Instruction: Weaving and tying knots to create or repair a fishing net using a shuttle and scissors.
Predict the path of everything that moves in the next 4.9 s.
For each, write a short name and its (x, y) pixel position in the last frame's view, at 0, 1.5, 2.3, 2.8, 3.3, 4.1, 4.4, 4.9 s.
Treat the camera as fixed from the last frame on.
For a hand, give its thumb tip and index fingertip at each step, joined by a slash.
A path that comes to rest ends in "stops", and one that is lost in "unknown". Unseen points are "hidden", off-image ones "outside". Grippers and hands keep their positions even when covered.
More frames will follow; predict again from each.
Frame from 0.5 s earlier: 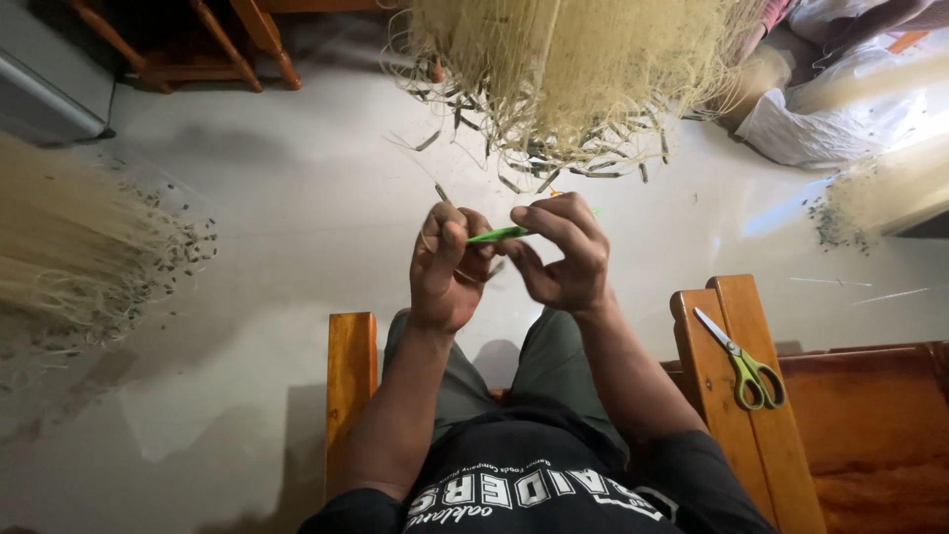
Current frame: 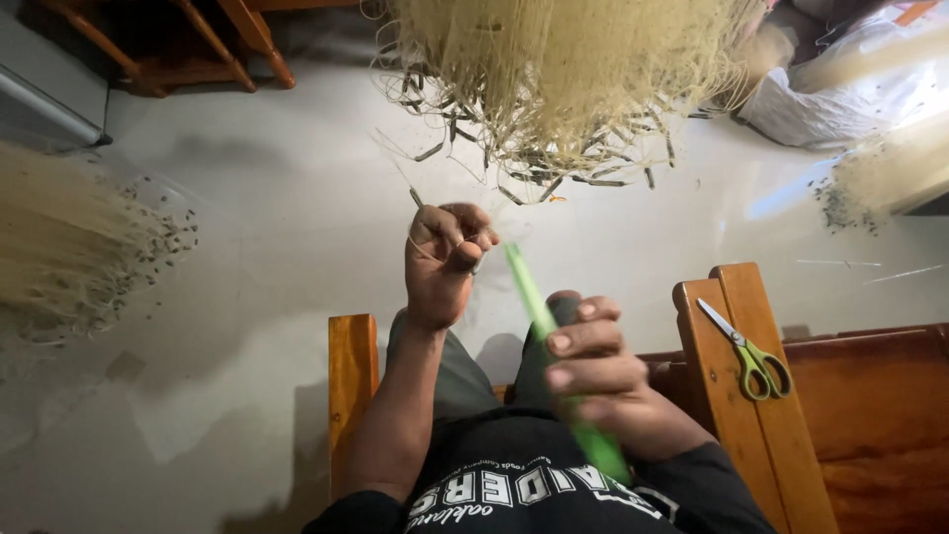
green netting shuttle: (560, 356) (514, 221) (495, 201) (504, 217) (545, 418) (482, 222) (536, 270) (517, 261)
nylon net line with sinkers: (452, 249) (417, 259) (422, 253) (418, 250) (403, 243) (415, 243) (419, 254) (410, 261)
left hand: (479, 248)/(459, 243) (398, 224)/(378, 224) (424, 240)/(393, 235) (439, 233)/(409, 235) (455, 217)/(378, 229) (419, 212)/(394, 236) (418, 225)/(391, 237) (401, 236)/(372, 234)
right hand: (563, 405)/(560, 413) (525, 219)/(490, 190) (490, 197)/(488, 182) (506, 211)/(504, 192) (552, 408)/(534, 395) (476, 229)/(472, 205) (527, 286)/(529, 282) (487, 264)/(484, 233)

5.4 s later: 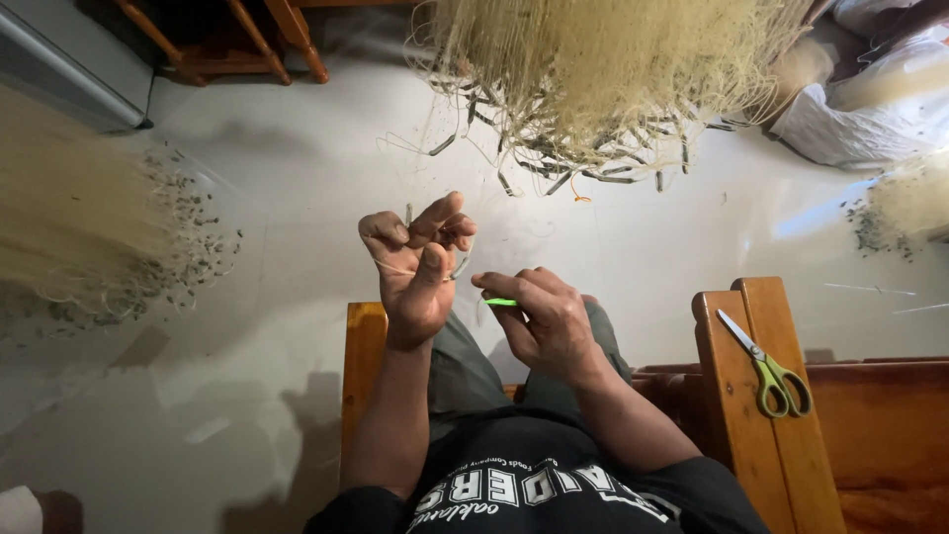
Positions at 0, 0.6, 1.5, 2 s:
green netting shuttle: (516, 304) (510, 320) (606, 191) (517, 202)
nylon net line with sinkers: (434, 268) (434, 272) (439, 243) (458, 238)
left hand: (436, 250)/(400, 242) (461, 252)/(412, 249) (469, 206)/(422, 224) (504, 208)/(451, 219)
right hand: (492, 294)/(477, 284) (493, 308)/(474, 304) (545, 203)/(542, 194) (499, 224)/(507, 179)

